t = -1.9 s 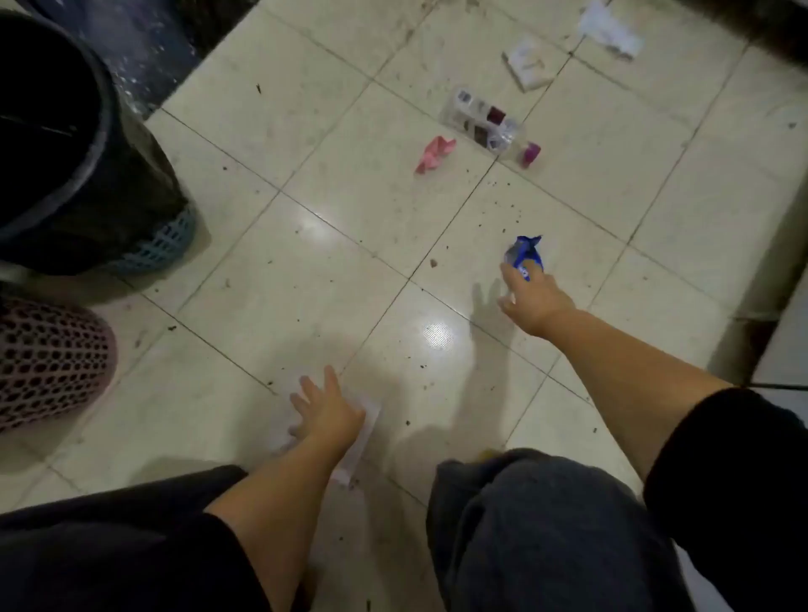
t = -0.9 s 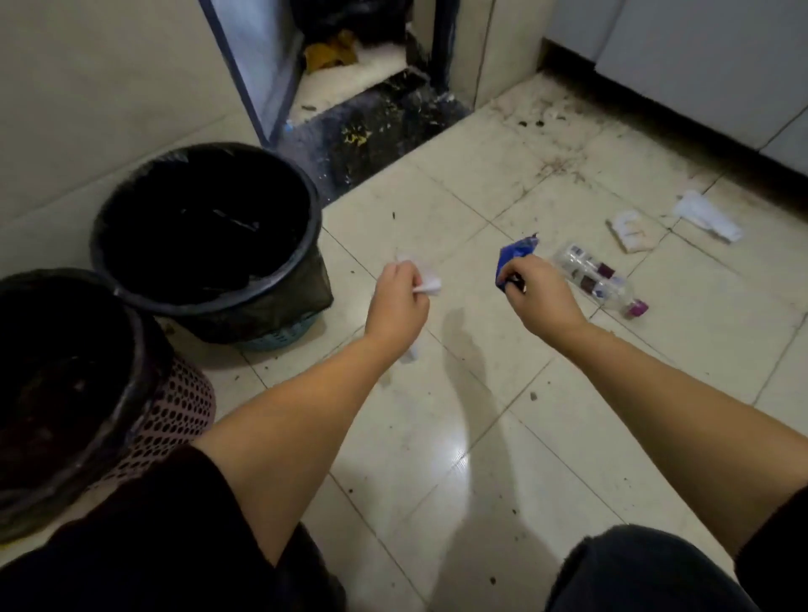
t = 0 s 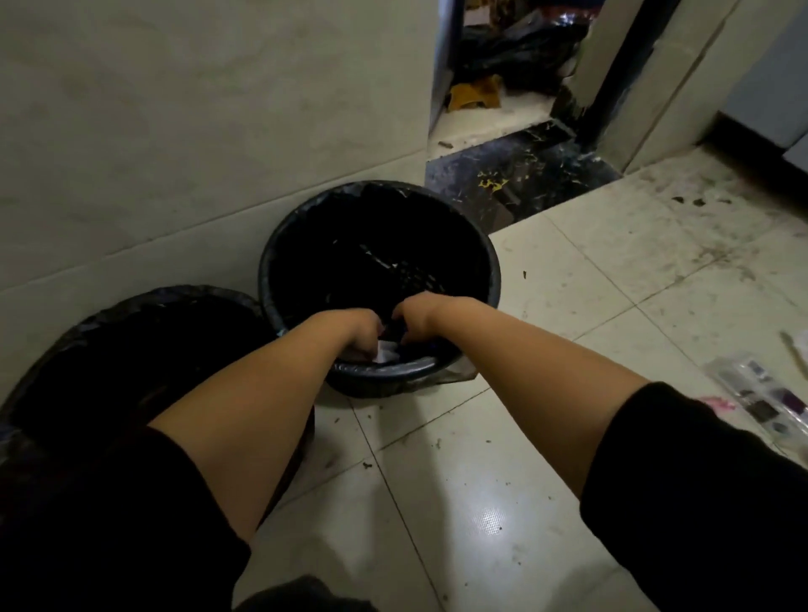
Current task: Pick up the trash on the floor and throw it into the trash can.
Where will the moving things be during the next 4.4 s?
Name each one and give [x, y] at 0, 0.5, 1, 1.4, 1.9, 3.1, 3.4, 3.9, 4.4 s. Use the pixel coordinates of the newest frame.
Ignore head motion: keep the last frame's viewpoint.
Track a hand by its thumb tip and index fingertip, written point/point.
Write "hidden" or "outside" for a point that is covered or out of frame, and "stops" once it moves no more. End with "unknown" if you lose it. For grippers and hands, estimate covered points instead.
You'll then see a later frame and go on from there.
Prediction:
crumpled pink scrap: [717, 405] [717, 405] [717, 405] [712, 425] [605, 266] hidden hidden hidden [356, 334]
clear bottle with purple cap: [765, 401] [765, 401] [765, 401] [757, 391] [714, 257] [97, 359] [193, 425] [210, 431] [210, 431]
left hand: [372, 355]/[373, 342] [595, 244]/[584, 225] [767, 407]/[744, 371] [723, 416]/[706, 412] [629, 269]/[621, 268] [49, 464]/outside [34, 464]/[12, 439] [41, 457]/outside [480, 221]/[467, 190]
right hand: [404, 338]/[400, 327] [669, 224]/[656, 211] outside [759, 401]/[759, 369] [708, 271]/[719, 228] [109, 384]/[121, 326] [195, 448]/[207, 391] [194, 361]/[196, 334] [553, 209]/[539, 195]

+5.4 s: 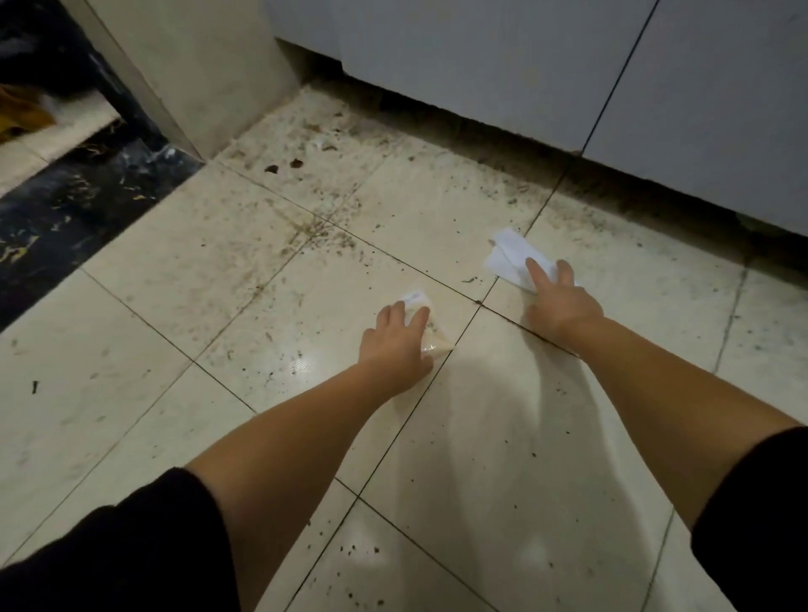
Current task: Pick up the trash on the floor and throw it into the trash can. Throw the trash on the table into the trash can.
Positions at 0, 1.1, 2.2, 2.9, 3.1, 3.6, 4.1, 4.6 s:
small white and yellow packet: [425, 324] outside outside outside outside outside hidden hidden
folded white tissue: [520, 260] [82, 250] outside stops
left hand: [427, 355]/[421, 315] outside outside outside outside unknown
right hand: [537, 308]/[529, 264] [116, 297]/[121, 299] outside outside outside unknown

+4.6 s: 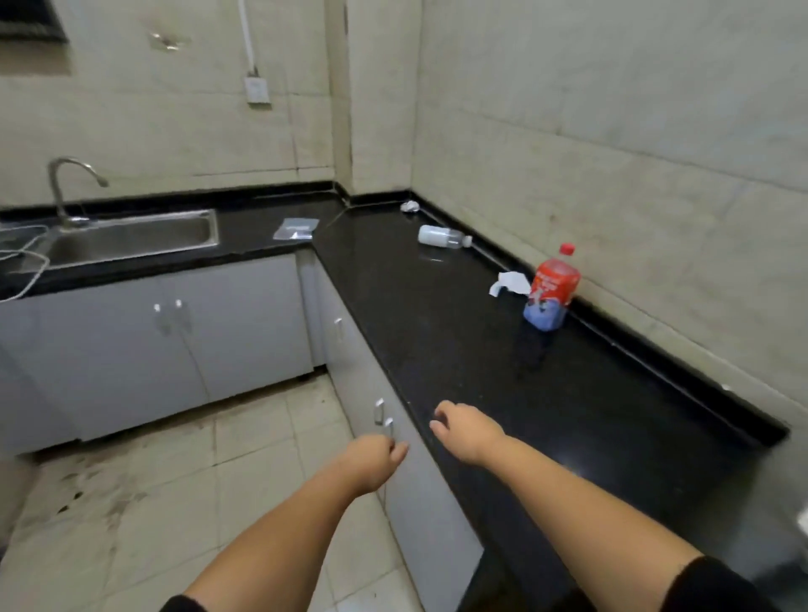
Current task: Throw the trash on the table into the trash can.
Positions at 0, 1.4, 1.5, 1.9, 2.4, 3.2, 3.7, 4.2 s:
large white tissue: [510, 284] [512, 286] [504, 291] [475, 283] [314, 360] outside outside outside
red and blue labeled bottle: [552, 290] [539, 265] [539, 265] [516, 266] [356, 311] outside outside outside
left hand: [408, 442]/[392, 466] [504, 300]/[509, 301] [497, 300]/[500, 304] [467, 289]/[469, 292] [296, 369]/[299, 371] outside outside outside
right hand: [432, 420]/[439, 417] [561, 250]/[566, 256] [559, 251]/[567, 256] [530, 264]/[542, 264] [376, 308]/[390, 311] outside outside outside

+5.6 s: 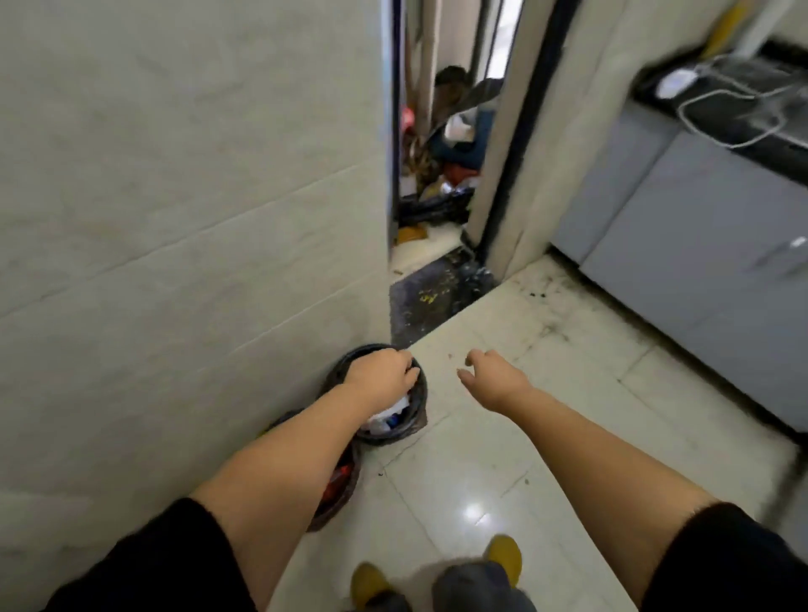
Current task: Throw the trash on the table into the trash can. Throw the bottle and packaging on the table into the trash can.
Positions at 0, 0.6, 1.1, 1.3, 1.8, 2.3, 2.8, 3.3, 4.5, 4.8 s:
left hand: [415, 365]/[402, 369] outside outside outside outside outside outside outside outside outside
right hand: [457, 366]/[468, 361] outside outside outside outside outside outside outside outside outside

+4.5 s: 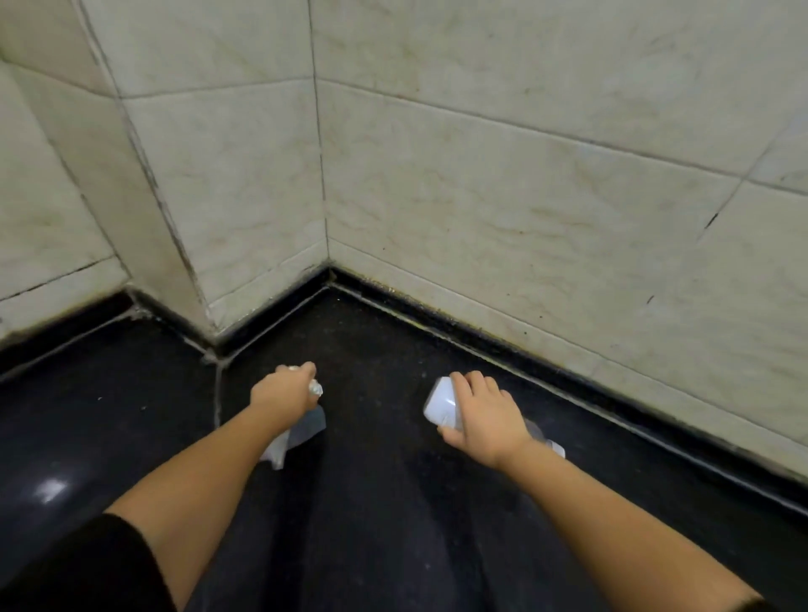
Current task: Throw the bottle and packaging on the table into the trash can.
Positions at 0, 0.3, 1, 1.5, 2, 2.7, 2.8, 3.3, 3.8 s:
white labeled bottle: [490, 423] [447, 528] hidden hidden hidden hidden hidden hidden hidden
clear plastic zip bag: [294, 433] outside hidden hidden hidden hidden hidden hidden hidden
crumpled foil ball: [311, 385] [196, 586] hidden hidden hidden hidden hidden hidden hidden
left hand: [315, 390]/[308, 380] [202, 586]/[183, 573] unknown
right hand: [438, 424]/[453, 372] [386, 572]/[383, 481] unknown

